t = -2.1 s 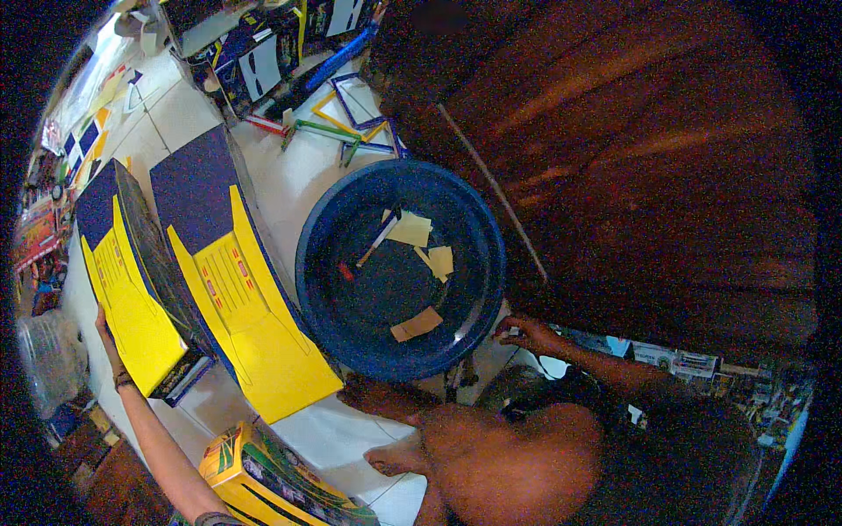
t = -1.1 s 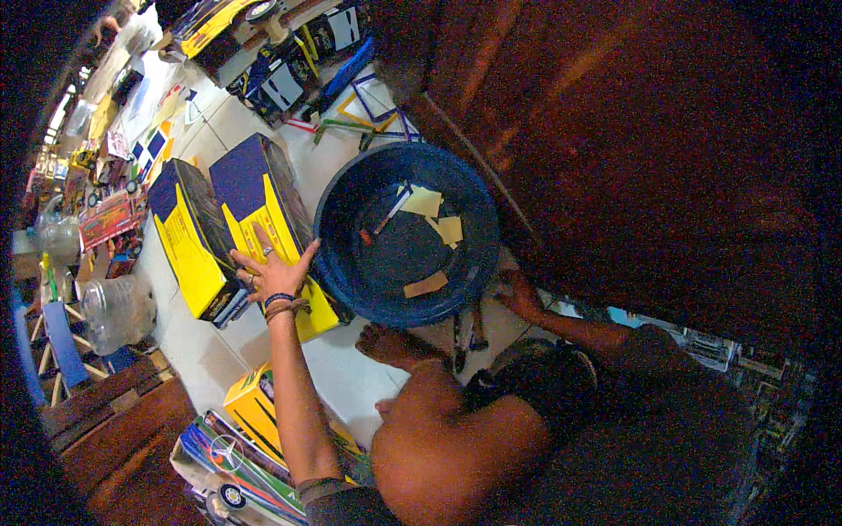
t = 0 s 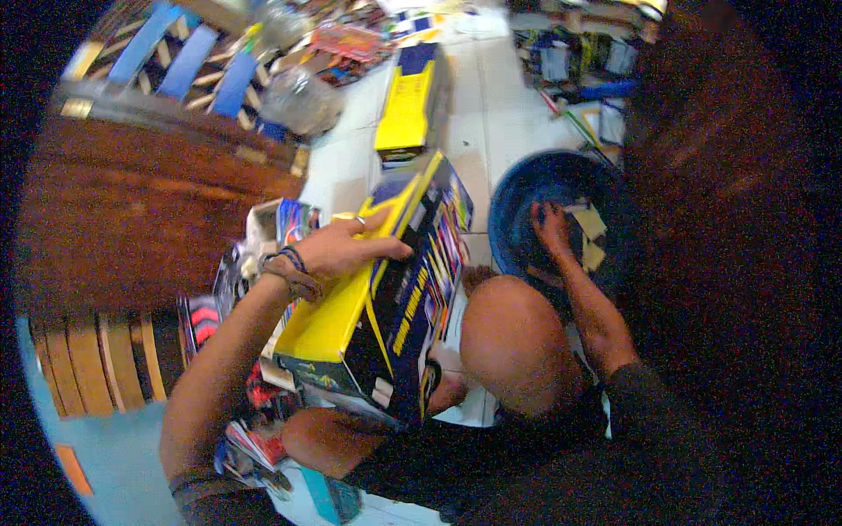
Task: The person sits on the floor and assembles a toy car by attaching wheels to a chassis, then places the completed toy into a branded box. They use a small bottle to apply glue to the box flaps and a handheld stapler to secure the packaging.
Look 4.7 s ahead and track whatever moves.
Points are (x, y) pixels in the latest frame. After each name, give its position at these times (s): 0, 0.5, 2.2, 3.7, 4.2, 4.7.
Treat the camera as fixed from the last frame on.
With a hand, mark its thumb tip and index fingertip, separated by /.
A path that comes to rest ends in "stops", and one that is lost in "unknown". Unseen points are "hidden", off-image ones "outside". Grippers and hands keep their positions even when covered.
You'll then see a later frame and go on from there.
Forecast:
yellow and navy toy bus body: (382, 289) (332, 405) (308, 443) (322, 417) (326, 416) (333, 409)
blue BISMILLAH strip: hidden hidden (311, 414) (362, 424) (390, 419) (417, 403)
left hand: (402, 255)/(379, 220) (334, 368)/(328, 350) (300, 451)/(272, 436) (330, 449)/(310, 437) (340, 449)/(313, 434) (340, 446)/(320, 430)
right hand: (535, 215)/(543, 205) (491, 222)/(504, 213) (275, 408)/(277, 399) (361, 415)/(344, 399) (384, 413)/(354, 399) (397, 404)/(368, 392)

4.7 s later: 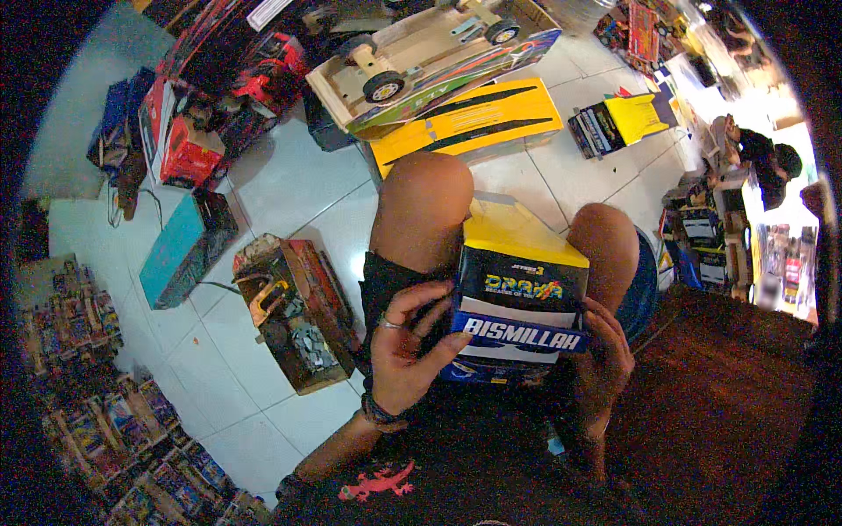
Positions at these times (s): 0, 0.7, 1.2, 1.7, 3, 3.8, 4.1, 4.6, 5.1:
yellow and navy toy bus body: (517, 289) (523, 300) (523, 304) (532, 302) (523, 303) (528, 306) (533, 309) (530, 309) (538, 311)
blue BISMILLAH strip: (521, 335) (564, 317) (571, 312) (541, 323) (515, 332) (524, 326) (530, 326) (525, 330) (535, 325)
left hand: (464, 339)/(440, 290) (488, 328)/(456, 291) (489, 329)/(467, 296) (486, 339)/(467, 280) (457, 326)/(443, 290) (473, 327)/(459, 293) (480, 326)/(467, 293) (492, 338)/(468, 283) (503, 335)/(479, 281)
right hand: (575, 341)/(586, 314) (606, 327)/(619, 303) (614, 325)/(622, 302) (590, 338)/(601, 309) (560, 351)/(587, 311) (572, 342)/(587, 311) (579, 338)/(591, 309) (554, 347)/(592, 315) (588, 342)/(592, 319)

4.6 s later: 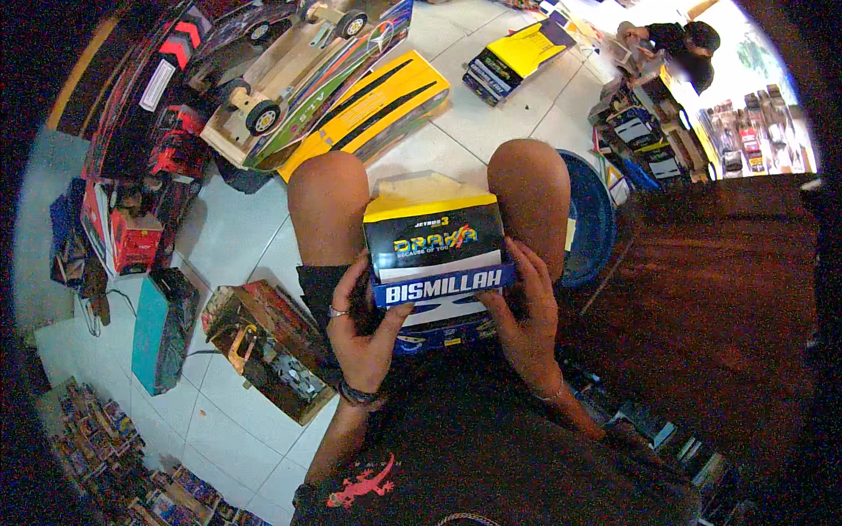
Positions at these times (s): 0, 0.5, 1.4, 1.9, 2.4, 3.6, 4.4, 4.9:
left hand: (410, 303)/(364, 258) (420, 296)/(375, 253) (398, 298)/(362, 258) (396, 301)/(358, 264) (397, 298)/(361, 261) (374, 296)/(357, 263) (383, 297)/(365, 260) (386, 295)/(365, 258)
right hand: (485, 292)/(512, 244) (518, 273)/(516, 248) (516, 270)/(518, 236) (502, 276)/(506, 234) (507, 273)/(509, 235) (520, 277)/(510, 232) (516, 271)/(513, 232) (516, 270)/(514, 231)

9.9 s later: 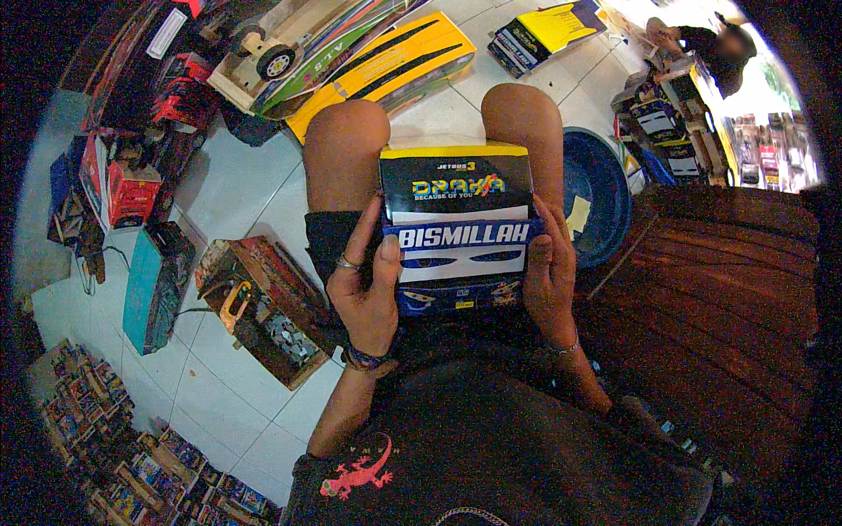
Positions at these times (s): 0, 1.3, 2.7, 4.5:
blue BISMILLAH strip: (463, 234) (481, 214) (482, 234) (476, 252)
left hand: (390, 243)/(373, 206) (308, 287)/(286, 258) (268, 338)/(235, 326) (248, 285)/(239, 273)
right hand: (537, 231)/(533, 193) (496, 233)/(486, 189) (472, 164)/(463, 146) (444, 220)/(428, 172)

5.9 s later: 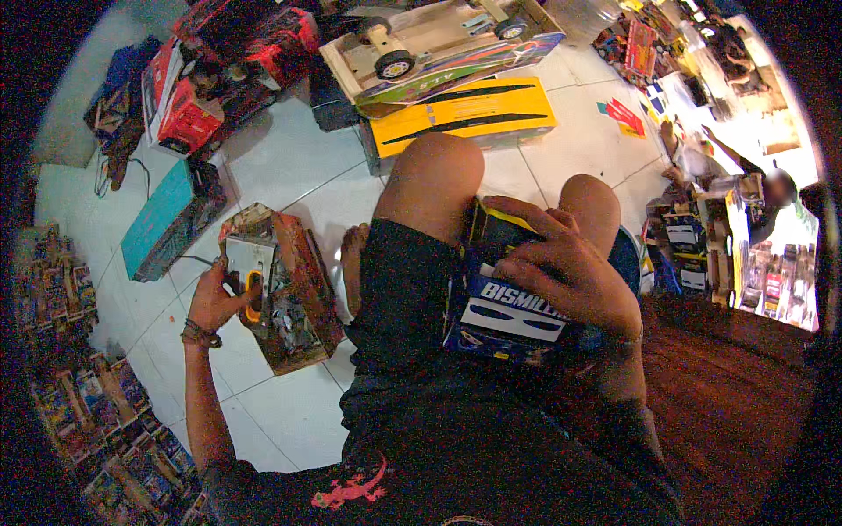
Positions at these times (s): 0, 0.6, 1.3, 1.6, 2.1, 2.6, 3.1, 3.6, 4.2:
blue BISMILLAH strip: (524, 300) (527, 300) (523, 299) (522, 299) (519, 297) (529, 299) (541, 301) (539, 308) (537, 310)
metal staple gun with yellow handle: (250, 280) (326, 328) (342, 336) (342, 336) (347, 334) (336, 335) (396, 296) (424, 292) (431, 293)
left hand: (254, 293)/(235, 261) (327, 344)/(310, 314) (343, 347)/(316, 314) (343, 350)/(314, 317) (345, 347)/(323, 320) (342, 344)/(321, 315) (390, 322)/(397, 312) (436, 309)/(425, 313) (449, 313)/(435, 316)
right hand: (509, 276)/(507, 277) (554, 283)/(535, 271) (528, 273)/(511, 289) (556, 280)/(539, 294) (582, 290)/(565, 301) (586, 227)/(574, 232) (515, 205)/(503, 202) (520, 217)/(504, 199) (518, 229)/(493, 215)

